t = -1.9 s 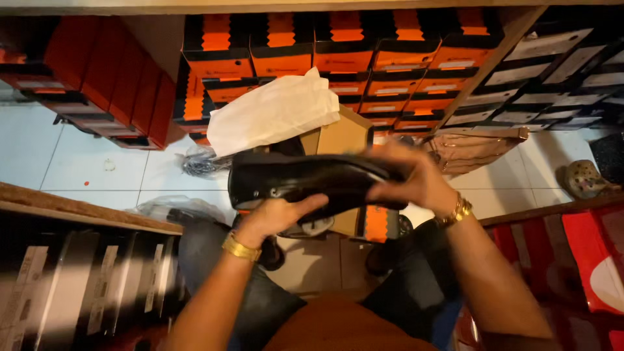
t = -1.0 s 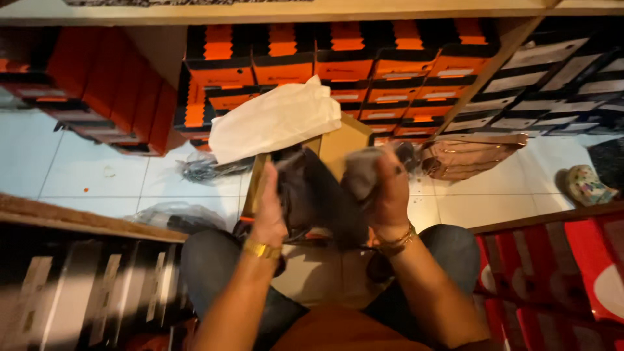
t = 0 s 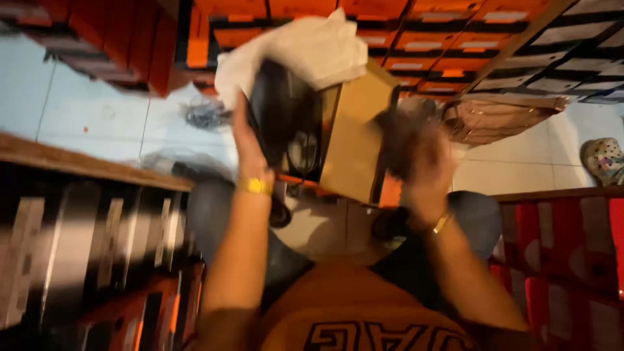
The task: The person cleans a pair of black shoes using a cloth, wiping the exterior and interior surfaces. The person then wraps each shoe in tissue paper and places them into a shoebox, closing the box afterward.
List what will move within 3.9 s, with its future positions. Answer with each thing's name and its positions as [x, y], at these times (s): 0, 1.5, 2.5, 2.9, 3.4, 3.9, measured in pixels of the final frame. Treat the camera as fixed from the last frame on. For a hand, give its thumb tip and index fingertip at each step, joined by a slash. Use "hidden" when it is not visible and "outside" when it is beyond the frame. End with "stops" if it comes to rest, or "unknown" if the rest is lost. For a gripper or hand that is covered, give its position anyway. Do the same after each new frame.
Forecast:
black leather shoe: [283, 109] [413, 139] [376, 193] [358, 204] hidden hidden
white shoe dust bag: [297, 51] [281, 55] [300, 76] [280, 122] [342, 110] [344, 116]
left hand: [231, 93]/[258, 87] [393, 51]/[361, 9] [371, 149]/[379, 142] [382, 152]/[385, 146] [406, 195]/[409, 190] [406, 173]/[411, 163]
right hand: [419, 152]/[440, 128] [422, 188]/[419, 157] [400, 214]/[391, 169] [367, 202]/[357, 189] [399, 158]/[394, 154] [379, 173]/[385, 157]

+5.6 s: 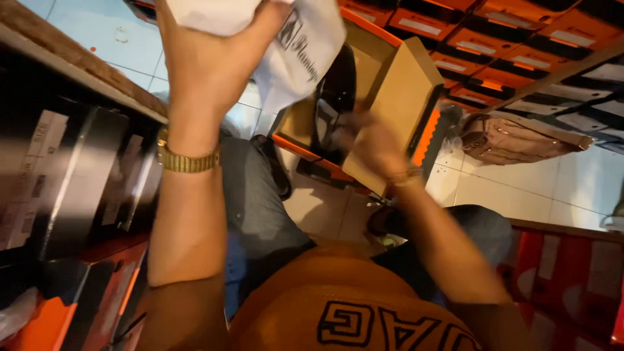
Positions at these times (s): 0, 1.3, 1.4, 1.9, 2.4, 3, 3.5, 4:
black leather shoe: hidden [185, 19] [202, 29] hidden hidden hidden hidden hidden
black leather shoe: [334, 102] [389, 98] [391, 96] [373, 107] [372, 114] [425, 98] [380, 106] [394, 117]
white shoe dust bag: hidden [217, 27] [235, 29] [310, 93] [303, 101] [302, 67] [325, 94] [318, 93]
right hand: [342, 134]/[347, 126] [426, 113]/[423, 120] [429, 116]/[425, 118] [388, 141]/[380, 143] [392, 144]/[387, 152] [449, 145]/[437, 140] [392, 167]/[390, 177] [418, 172]/[415, 177]

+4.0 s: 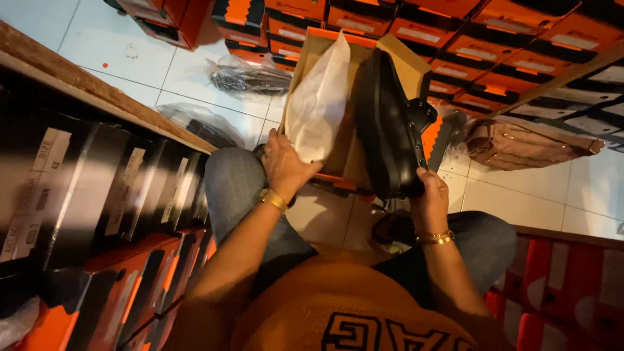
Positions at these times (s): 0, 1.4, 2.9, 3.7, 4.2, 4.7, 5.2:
black leather shoe: [392, 125] [410, 151] [389, 154] [389, 147] [389, 148] [372, 156] [355, 156]
white shoe dust bag: [318, 102] [344, 111] [344, 102] stops
left hand: [323, 167]/[287, 142] [346, 174]/[315, 142] [397, 233]/[392, 204] [394, 212]/[383, 201] [413, 192]/[386, 188] [372, 213]/[353, 202] [353, 205]/[331, 183]
right hand: [421, 179]/[417, 184] [426, 217]/[451, 197] [412, 232]/[420, 218] [410, 190]/[416, 194] [400, 196]/[400, 177] [466, 156]/[477, 140] [406, 200]/[405, 180]

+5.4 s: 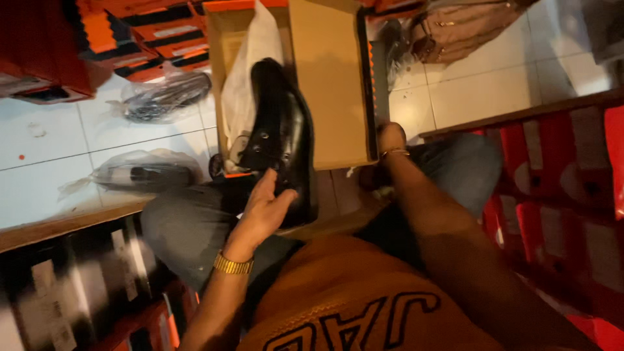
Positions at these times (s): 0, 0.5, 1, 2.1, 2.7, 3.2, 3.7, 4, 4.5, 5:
black leather shoe: [280, 138] [285, 134] [286, 121] [223, 33] [229, 46] [281, 73] [301, 134] [175, 63] [158, 49] [168, 115]
grey cleaning cloth: hidden [271, 42] [313, 171] [289, 133] [320, 113] [352, 54] [252, 33] [240, 103] [322, 77] [246, 87]
left hand: [295, 196]/[286, 177] [289, 196]/[282, 198] [296, 184]/[295, 172] [264, 119]/[257, 93] [280, 110]/[263, 89] [335, 95]/[314, 53] [313, 129]/[306, 96] [181, 68]/[153, 36] [59, 103]/[36, 40] [60, 123]/[84, 88]
right hand: [388, 120]/[390, 121] [298, 60]/[285, 49] [334, 184]/[311, 173] [331, 154]/[290, 136] [319, 163]/[327, 118] [346, 126]/[353, 80] [257, 44]/[242, 9] [278, 150]/[251, 114] [351, 105]/[339, 78] [279, 132]/[256, 101]

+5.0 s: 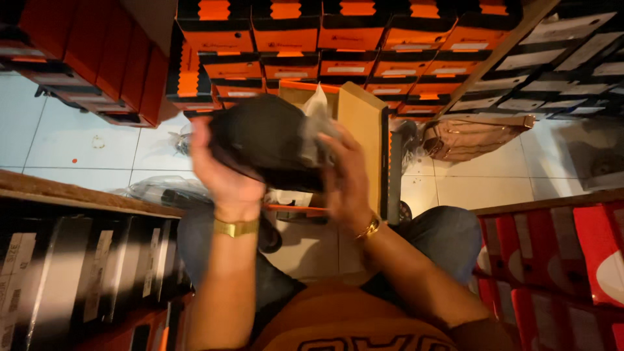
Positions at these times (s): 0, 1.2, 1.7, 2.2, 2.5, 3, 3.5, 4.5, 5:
black leather shoe: [265, 141] [206, 160] [264, 192] [282, 163] [365, 155] [367, 170] [363, 174] [371, 181] [370, 200]
white shoe dust bag: [314, 105] [314, 105] [314, 105] [314, 105] [314, 105] [314, 105] [314, 105] [303, 138] [299, 138]
grey cleaning cloth: [318, 137] [345, 176] [410, 147] hidden hidden hidden hidden hidden hidden
left hand: [204, 129]/[224, 113] [206, 151]/[190, 134] [231, 190]/[241, 188] [356, 259]/[323, 249] [395, 250]/[376, 259] [373, 214]/[363, 221] [378, 212]/[381, 210] [321, 183]/[296, 151] [311, 177]/[284, 145]
right hand: [329, 172]/[324, 146] [359, 162]/[345, 156] [424, 157]/[417, 153] [400, 158]/[392, 156] [412, 203]/[384, 206] [395, 190]/[366, 190] [391, 197]/[366, 197] [389, 190]/[372, 191] [376, 196]/[373, 199]

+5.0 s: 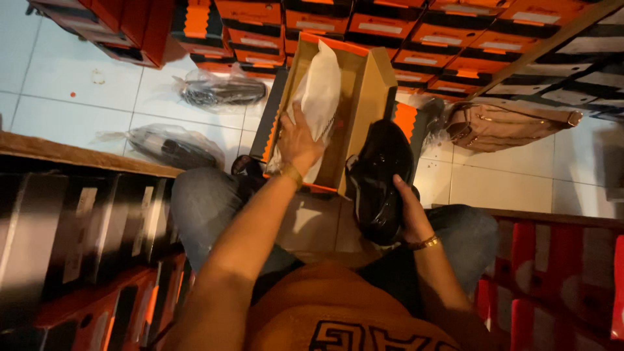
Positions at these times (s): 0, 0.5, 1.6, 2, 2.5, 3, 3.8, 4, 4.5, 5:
black leather shoe: [381, 181] [393, 162] [337, 211] [356, 201] [377, 148] [367, 178] [374, 175] [412, 151] [397, 158] [392, 157]
white shoe dust bag: [314, 102] [309, 101] [287, 105] [287, 105] [287, 105] [306, 82] [307, 98] [296, 112] [300, 117] [295, 124]
left hand: [321, 147]/[295, 107] [319, 150]/[295, 108] [324, 200]/[314, 204] [335, 135]/[340, 134] [368, 190]/[368, 163] [344, 115]/[297, 73] [330, 130]/[296, 102] [317, 180]/[283, 133] [315, 173]/[299, 139] [307, 178]/[300, 164]
right hand: [390, 179]/[385, 180] [412, 169]/[386, 174] [389, 248]/[379, 187] [400, 253]/[410, 195] [386, 211]/[430, 166] [387, 236]/[415, 187] [395, 237]/[414, 197] [412, 219]/[432, 192] [401, 223]/[432, 190] [395, 222]/[422, 193]

